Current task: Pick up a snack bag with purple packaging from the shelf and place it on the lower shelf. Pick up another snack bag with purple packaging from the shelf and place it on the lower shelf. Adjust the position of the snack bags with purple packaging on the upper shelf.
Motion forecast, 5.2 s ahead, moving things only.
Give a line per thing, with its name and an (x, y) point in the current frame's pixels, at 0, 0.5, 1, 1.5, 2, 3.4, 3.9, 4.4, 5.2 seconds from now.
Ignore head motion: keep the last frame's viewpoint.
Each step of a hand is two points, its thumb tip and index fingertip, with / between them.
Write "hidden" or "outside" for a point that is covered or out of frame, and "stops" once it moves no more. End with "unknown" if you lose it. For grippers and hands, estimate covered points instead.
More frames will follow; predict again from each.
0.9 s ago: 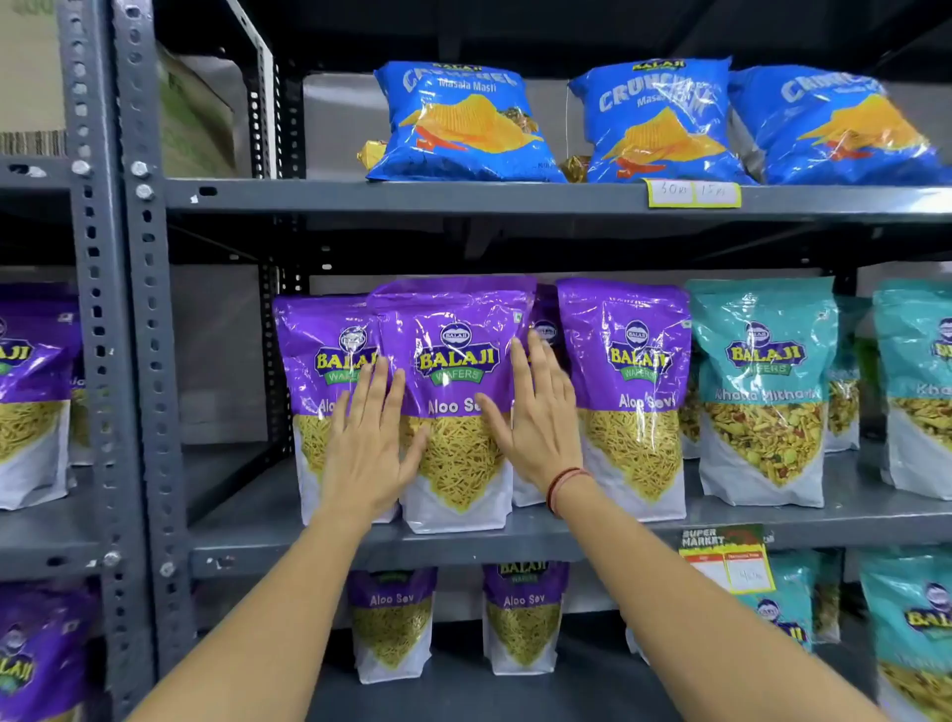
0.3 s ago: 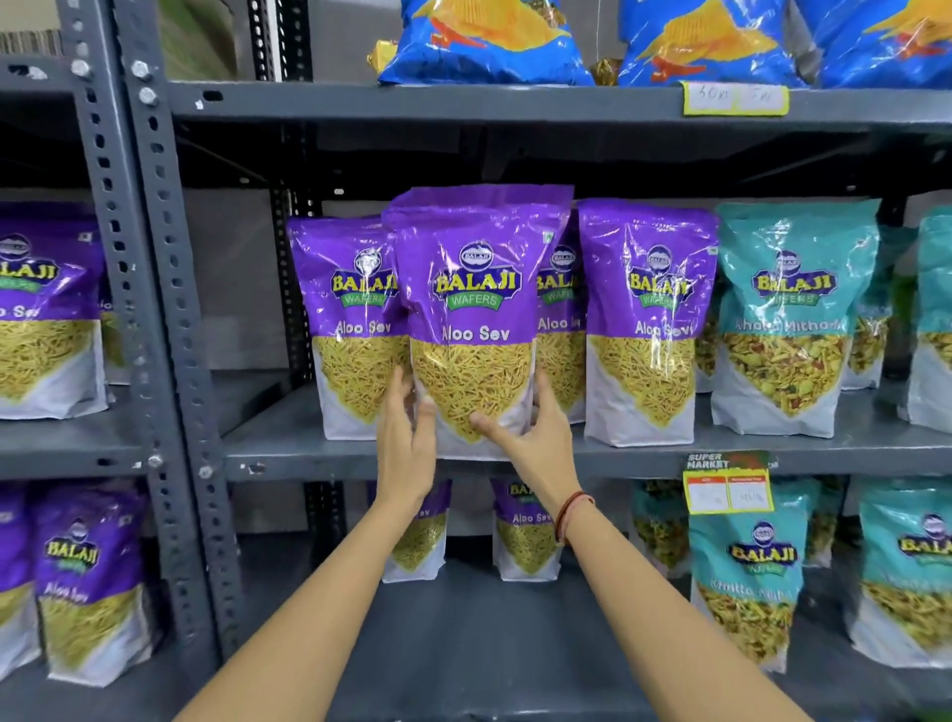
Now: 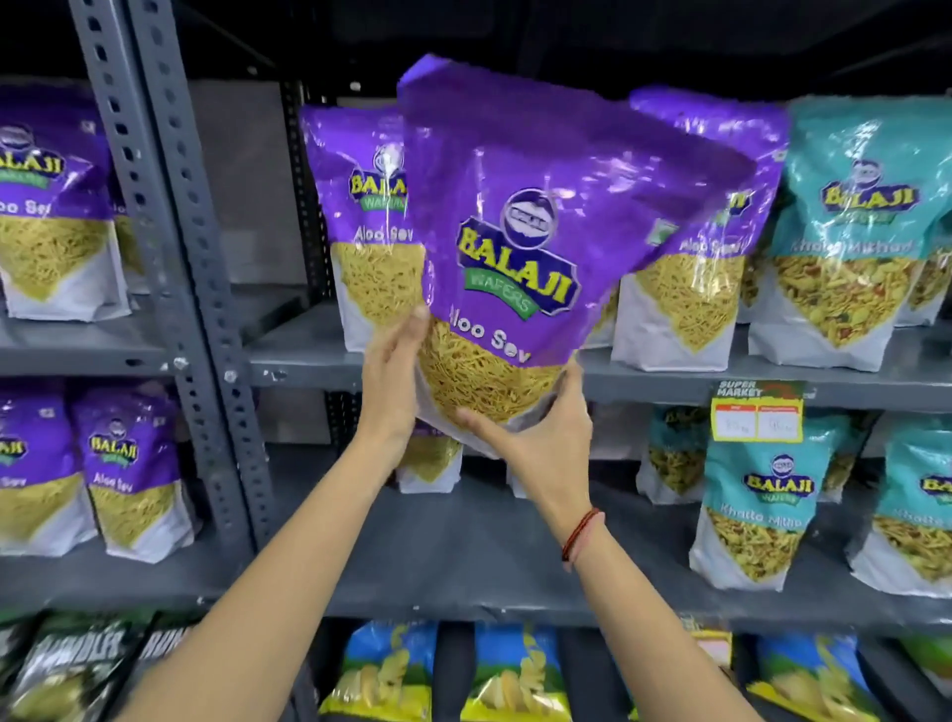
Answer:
purple Aloo Sev snack bag: (513, 283) (443, 487) stops
purple Aloo Sev snack bag: (696, 253) (696, 253) (696, 253) (696, 253) (696, 253) (581, 495) (572, 491) stops
purple Aloo Sev snack bag: (602, 313) (602, 313) (602, 313) (602, 313) (602, 313) (602, 313) (602, 313) (602, 313) (592, 229)
left hand: (433, 305)/(440, 301) (398, 499)/(405, 485) (415, 510)/(410, 497) (476, 524)/(468, 537) (648, 337)/(620, 307) (551, 575)/(523, 526) (537, 562)/(527, 526) (559, 414)/(570, 399) (572, 346)/(541, 306)
right hand: (455, 413)/(526, 357) (416, 585)/(466, 518) (440, 559)/(476, 518) (525, 459)/(538, 444) (714, 305)/(752, 296) (565, 571)/(595, 533) (590, 573)/(611, 551) (617, 405)/(625, 395) (587, 312)/(606, 303)

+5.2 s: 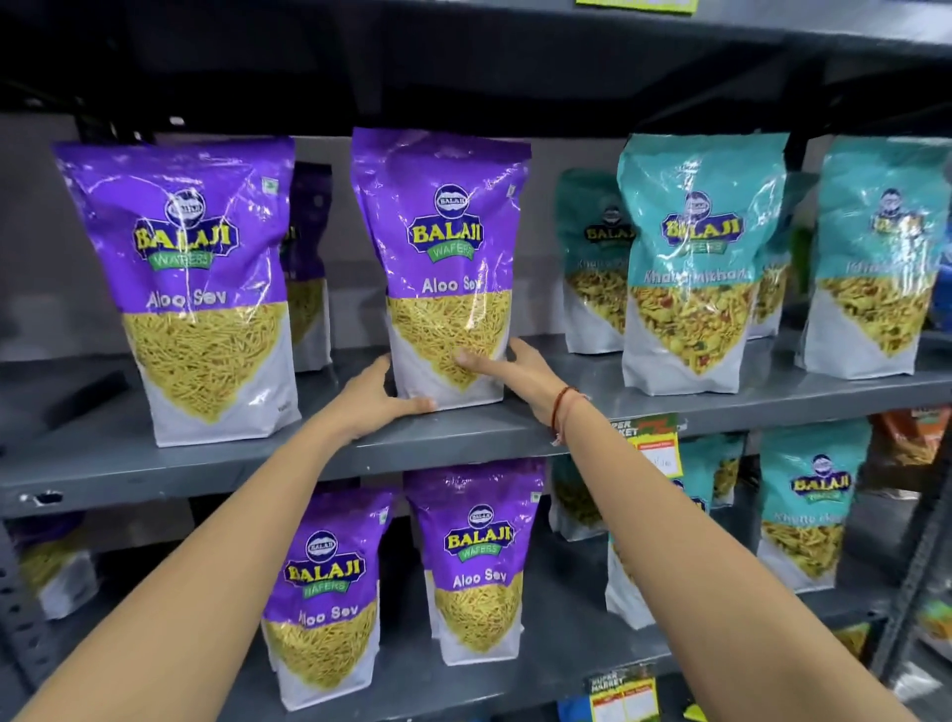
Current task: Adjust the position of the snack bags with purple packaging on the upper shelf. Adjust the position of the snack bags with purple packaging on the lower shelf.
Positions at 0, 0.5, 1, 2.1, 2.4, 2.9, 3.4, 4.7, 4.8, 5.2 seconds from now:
purple Aloo Sev snack bag: (324, 592) (324, 592) (324, 592) (324, 592) (324, 592) (324, 592) (339, 590) (275, 591) stops
purple Aloo Sev snack bag: (443, 274) (458, 274) (459, 273) (460, 333) stops
purple Aloo Sev snack bag: (196, 292) (196, 292) (196, 292) (219, 291) (209, 263) (237, 352) stops
left hand: (442, 403)/(411, 357) (448, 412)/(429, 369) (446, 414)/(428, 366) (202, 439)/(189, 385) (193, 426)/(174, 379) (171, 587)/(174, 577) (298, 708)/(281, 650) outside/(247, 715) outside/(316, 709) (462, 668)/(434, 617)
right hand: (454, 363)/(480, 346) (481, 405)/(496, 367) (487, 415)/(497, 374) (235, 418)/(288, 366) (232, 409)/(280, 360) (329, 546)/(334, 533) (335, 688)/(369, 614) (434, 682)/(444, 664) (489, 667)/(500, 651) (495, 648)/(520, 589)

